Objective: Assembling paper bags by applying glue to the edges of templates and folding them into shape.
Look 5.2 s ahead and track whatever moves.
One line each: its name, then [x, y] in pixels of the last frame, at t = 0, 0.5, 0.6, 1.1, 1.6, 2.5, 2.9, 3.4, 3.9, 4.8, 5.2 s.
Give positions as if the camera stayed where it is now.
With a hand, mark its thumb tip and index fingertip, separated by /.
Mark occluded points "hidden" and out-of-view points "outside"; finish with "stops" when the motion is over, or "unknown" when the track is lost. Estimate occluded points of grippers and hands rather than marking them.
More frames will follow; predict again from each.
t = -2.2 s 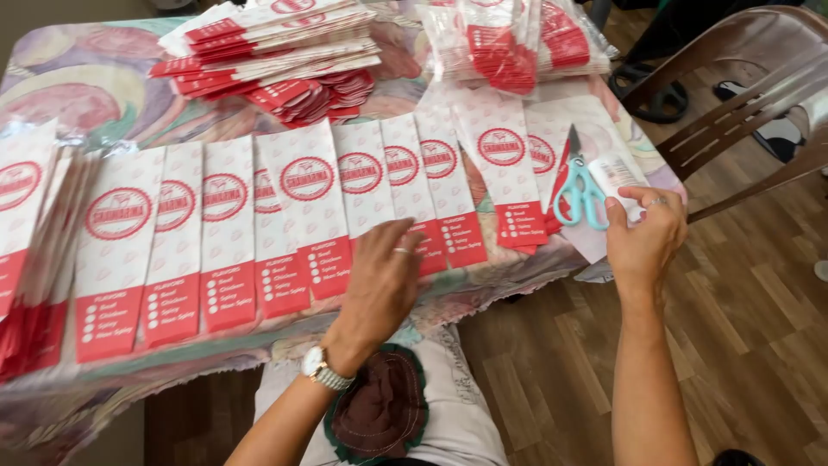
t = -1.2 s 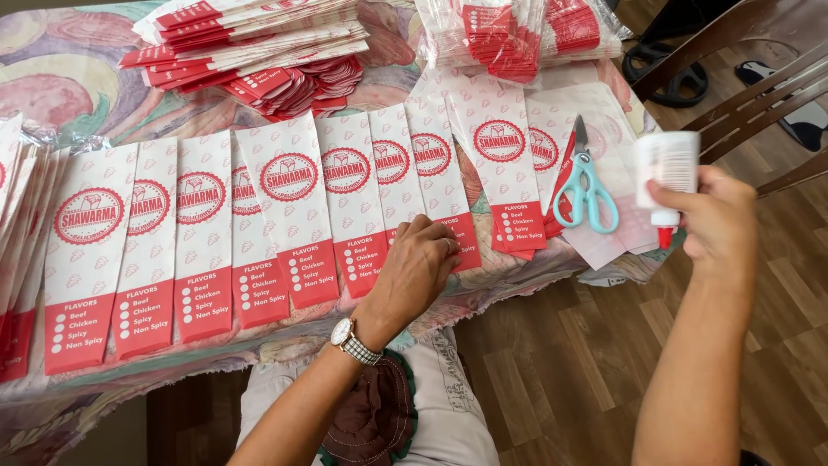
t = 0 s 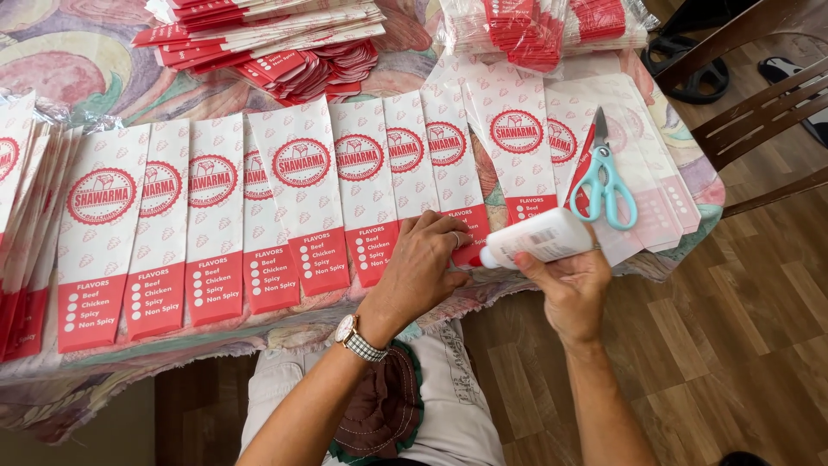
white glue bottle with red nozzle: [538, 239] [547, 239] [534, 241] [583, 242] [603, 250] [493, 239] [511, 238] [483, 242] [528, 240] [422, 254] [473, 248]
left hand: [466, 283]/[469, 247] [466, 258]/[469, 247] [461, 250]/[472, 248] [461, 255]/[470, 250] [471, 258]/[475, 257] [424, 283]/[428, 249] [431, 280]/[430, 248] [416, 260]/[431, 251] [416, 255]/[438, 251] [378, 303]/[377, 268] [379, 285]/[378, 269]
right hand: [521, 258]/[549, 226] [530, 253]/[564, 226] [516, 257]/[547, 227] [566, 250]/[605, 217] [599, 258]/[626, 213] [485, 255]/[512, 227] [502, 252]/[530, 224] [472, 257]/[499, 228] [522, 243]/[553, 213] [415, 282]/[432, 254] [466, 260]/[493, 233]

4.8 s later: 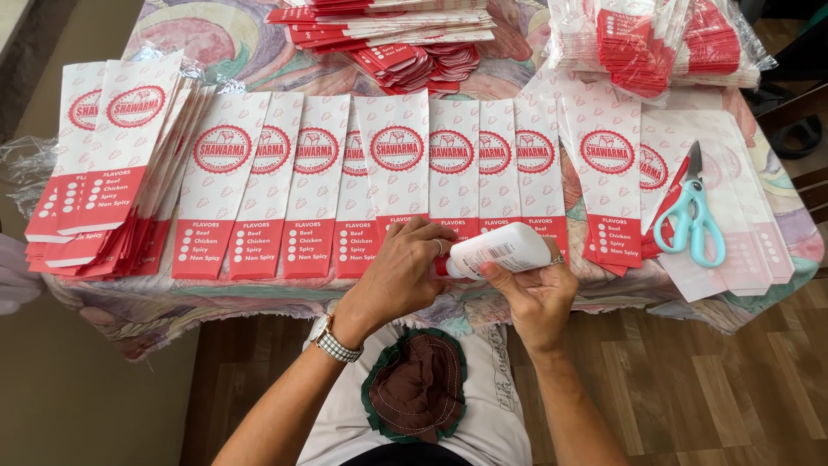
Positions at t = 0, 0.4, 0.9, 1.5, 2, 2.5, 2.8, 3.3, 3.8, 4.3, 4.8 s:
white glue bottle with red nozzle: [501, 251] [551, 254] [519, 253] [500, 245] [439, 247] [484, 247] [447, 247] [502, 246] [414, 249] [433, 249] [394, 250]
left hand: [448, 291]/[453, 257] [452, 274]/[454, 258] [441, 255]/[457, 258] [403, 266]/[406, 262] [403, 289]/[405, 260] [404, 271]/[404, 262] [381, 257]/[407, 264] [372, 253]/[402, 256] [342, 288]/[347, 269] [346, 278]/[349, 263] [329, 261]/[347, 264]
right hand: [488, 276]/[510, 253] [542, 265]/[574, 243] [507, 267]/[535, 244] [490, 262]/[518, 238] [426, 268]/[447, 243] [477, 263]/[503, 239] [428, 268]/[451, 243] [496, 255]/[528, 226] [406, 266]/[426, 239] [422, 269]/[445, 241] [387, 269]/[406, 243]

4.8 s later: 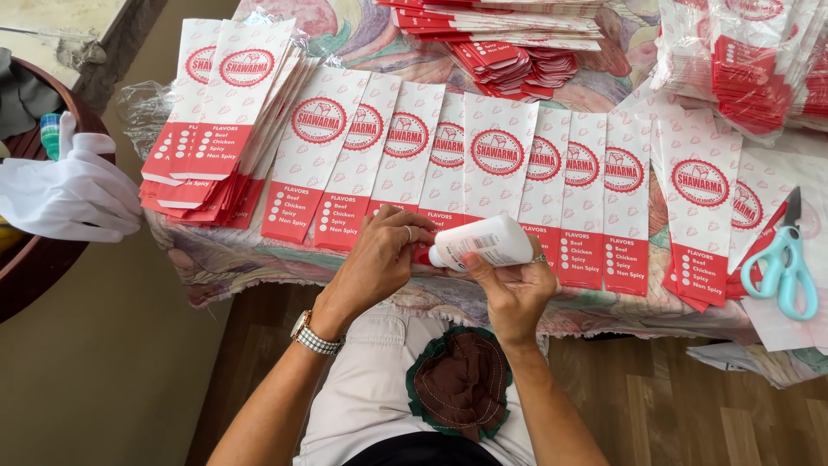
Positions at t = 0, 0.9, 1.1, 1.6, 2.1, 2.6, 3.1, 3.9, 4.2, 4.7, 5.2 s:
white glue bottle with red nozzle: [481, 243] [434, 232] [414, 229] [444, 235] [458, 238] [398, 220] [364, 216] [354, 217] [405, 220] [326, 204] [297, 203]
left hand: [415, 244]/[432, 250] [372, 263]/[387, 241] [366, 266]/[384, 242] [376, 255]/[383, 243] [354, 244]/[381, 244] [328, 243]/[332, 237] [314, 257]/[331, 233] [304, 238]/[331, 233] [300, 227]/[329, 232] [270, 240]/[277, 227] [257, 253]/[272, 228]
right hand: [472, 261]/[495, 239] [428, 248]/[450, 226] [412, 247]/[431, 226] [440, 251]/[461, 228] [456, 255]/[479, 231] [395, 237]/[418, 212] [366, 233]/[384, 212] [352, 233]/[372, 213] [403, 232]/[424, 212] [328, 222]/[348, 201] [297, 222]/[318, 198]

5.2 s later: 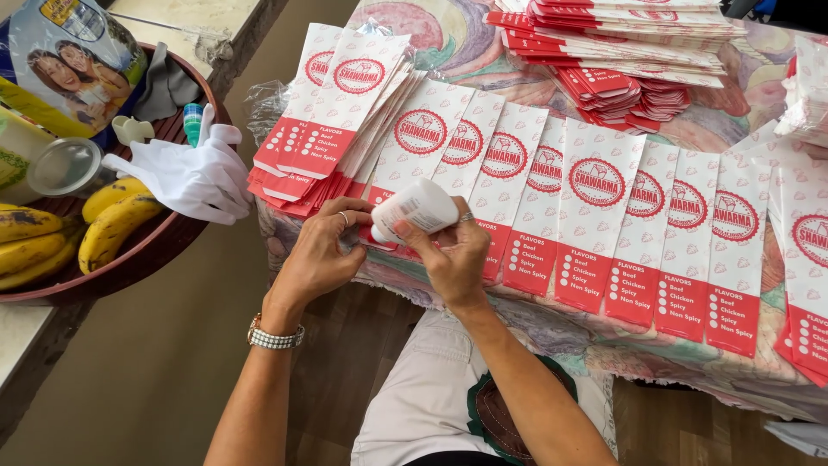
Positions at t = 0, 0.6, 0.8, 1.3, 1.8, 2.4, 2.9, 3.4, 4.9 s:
white glue bottle with red nozzle: [414, 212] [429, 215] [408, 209] [547, 248] outside outside stops
red and white shawarma paper bag: [735, 254] [735, 254] [735, 254] [735, 254] [735, 254] [756, 252] [759, 259] [749, 255] [758, 252]
left hand: [359, 253]/[375, 231] [367, 235]/[379, 227] [354, 231]/[376, 230] [359, 226]/[386, 221] [483, 213]/[514, 193] [759, 345]/[772, 336] [769, 356]/[757, 353] [743, 335]/[726, 342] [725, 329]/[747, 320]
right hand: [402, 228]/[424, 208] [416, 229]/[439, 213] [395, 223]/[418, 207] [555, 255]/[593, 223] outside [793, 356]/[796, 339] [803, 364]/[791, 360] [799, 345]/[796, 352] [802, 331]/[808, 327]

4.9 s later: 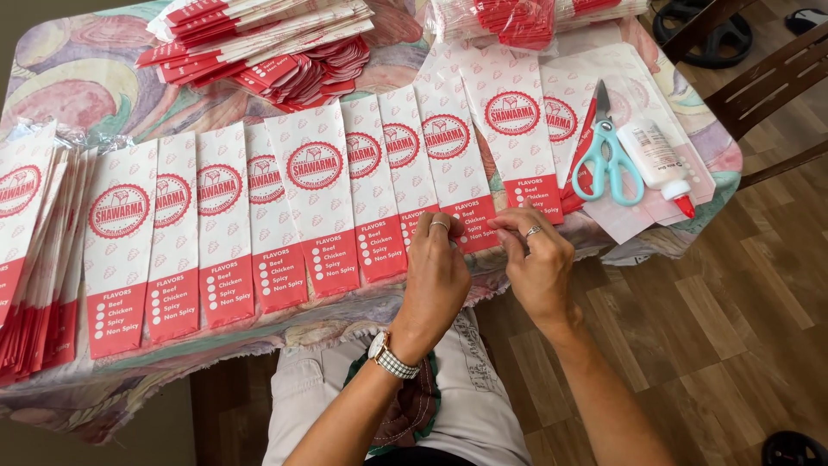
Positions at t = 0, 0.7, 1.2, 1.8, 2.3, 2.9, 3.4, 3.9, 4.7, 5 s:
left hand: [455, 252]/[459, 237] [413, 269]/[425, 255] [420, 272]/[422, 276] [423, 266]/[417, 275] [418, 268]/[413, 263] [419, 266]/[414, 256] [405, 276]/[414, 265] [366, 288]/[370, 282] [368, 286]/[368, 287] [367, 278]/[364, 289]
right hand: [494, 225]/[492, 221] [447, 261]/[433, 250] [449, 265]/[443, 266] [444, 250]/[457, 259] [451, 247]/[454, 249] [446, 246]/[447, 247] [464, 249]/[457, 241] [394, 281]/[386, 273] [396, 279]/[392, 281] [387, 271]/[394, 275]

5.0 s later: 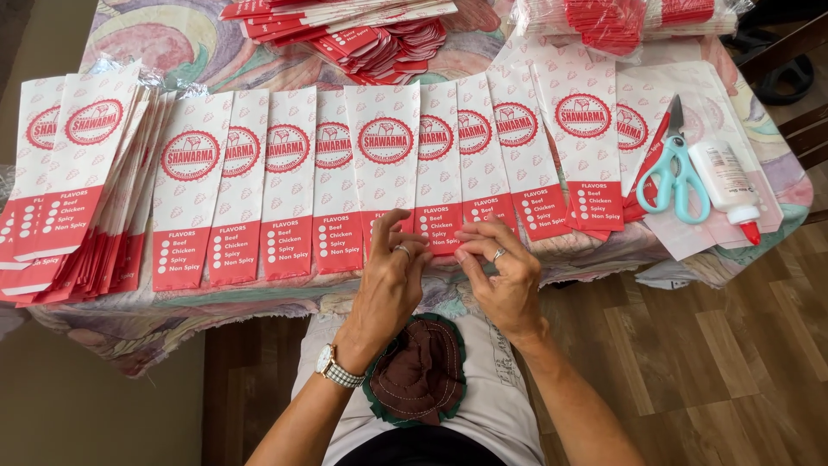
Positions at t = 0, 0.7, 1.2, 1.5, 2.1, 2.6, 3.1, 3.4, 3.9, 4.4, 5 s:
left hand: [429, 249]/[424, 260] [418, 252]/[407, 239] [419, 247]/[412, 234] [406, 270]/[420, 264] [373, 269]/[375, 267] [372, 262]/[371, 268] [376, 253]/[371, 255] [374, 255]/[361, 248] [367, 260]/[371, 253] [323, 282]/[321, 263] [315, 277]/[316, 278]
right hand: [454, 245]/[460, 250] [453, 245]/[458, 242] [458, 243]/[457, 240] [467, 243]/[453, 233] [406, 269]/[402, 267] [404, 259]/[407, 263] [405, 258]/[414, 263] [406, 260]/[415, 263] [410, 255]/[405, 249] [357, 272]/[345, 263] [347, 277]/[345, 276]

